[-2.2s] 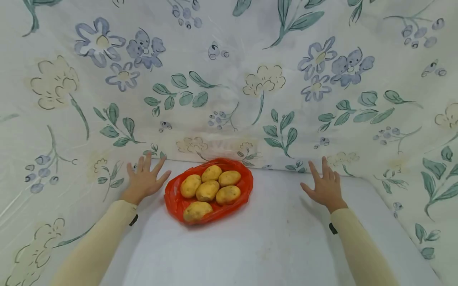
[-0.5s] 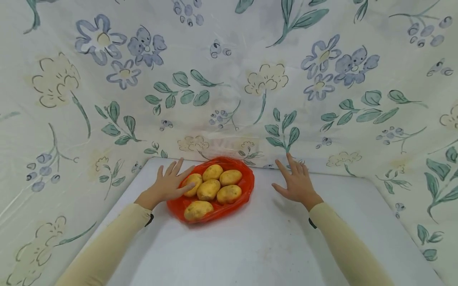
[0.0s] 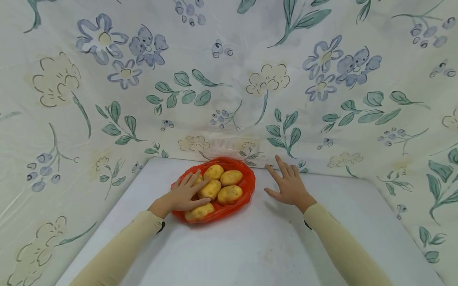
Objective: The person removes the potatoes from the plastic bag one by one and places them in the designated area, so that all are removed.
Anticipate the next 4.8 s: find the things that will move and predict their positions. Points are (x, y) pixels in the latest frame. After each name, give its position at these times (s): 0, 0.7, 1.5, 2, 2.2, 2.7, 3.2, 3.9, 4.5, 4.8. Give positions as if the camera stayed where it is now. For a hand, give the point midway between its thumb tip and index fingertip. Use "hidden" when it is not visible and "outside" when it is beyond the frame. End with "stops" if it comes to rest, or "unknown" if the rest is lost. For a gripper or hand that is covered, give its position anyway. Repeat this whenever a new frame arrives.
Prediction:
right hand: (254, 176) (246, 177) (235, 179) (233, 178) (231, 178) (225, 183) (222, 186) (221, 188) stops

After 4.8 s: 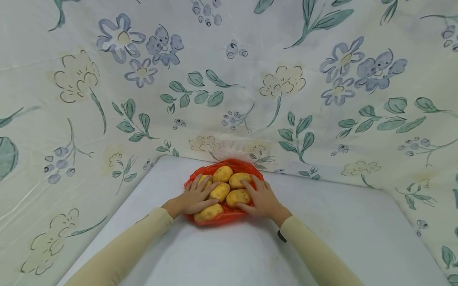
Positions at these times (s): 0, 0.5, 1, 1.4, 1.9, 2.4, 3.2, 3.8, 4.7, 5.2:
yellow potato: (238, 198) (238, 198) (238, 198) (238, 198) (237, 199) (238, 198) (238, 198) (241, 190) (246, 174) (252, 166)
right hand: (228, 192) (227, 192) (223, 197) stops

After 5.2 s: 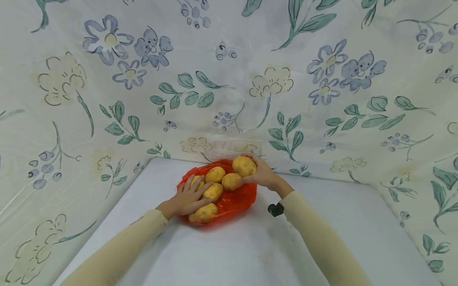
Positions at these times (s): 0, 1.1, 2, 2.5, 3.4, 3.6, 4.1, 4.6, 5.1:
yellow potato: (244, 166) (255, 161) (269, 162) (271, 165) (273, 175) (273, 177) (273, 180) stops
right hand: (228, 167) (239, 161) (254, 161) (257, 165) (259, 174) (258, 175) (259, 178) stops

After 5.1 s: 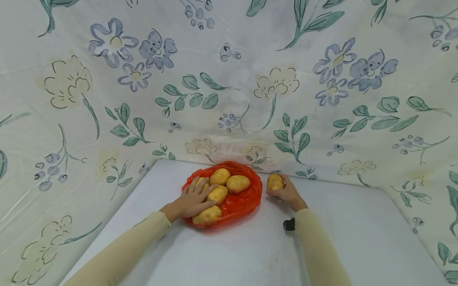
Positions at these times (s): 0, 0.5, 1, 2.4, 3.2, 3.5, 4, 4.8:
right hand: (260, 182) (260, 182) (259, 182) (261, 185) (262, 183) (266, 180) (276, 173) (276, 176)

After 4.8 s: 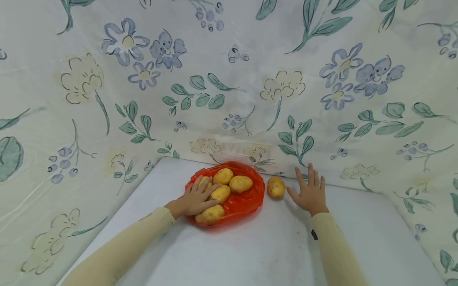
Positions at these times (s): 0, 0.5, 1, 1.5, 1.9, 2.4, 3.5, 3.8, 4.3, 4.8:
right hand: (279, 178) (284, 177) (282, 180) (282, 181) (282, 179) (278, 174) (262, 169) (257, 168) (250, 170) (243, 172)

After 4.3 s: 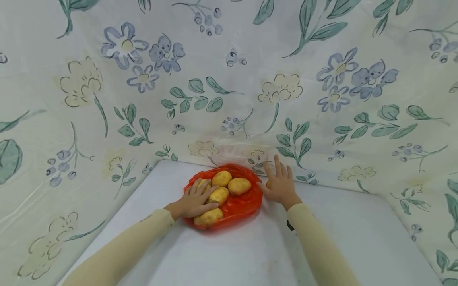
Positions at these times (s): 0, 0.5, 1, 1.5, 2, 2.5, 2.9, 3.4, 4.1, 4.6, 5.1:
right hand: (249, 172) (241, 174) (241, 175) (237, 175) (235, 174) (233, 176) (232, 178) (228, 178) unknown

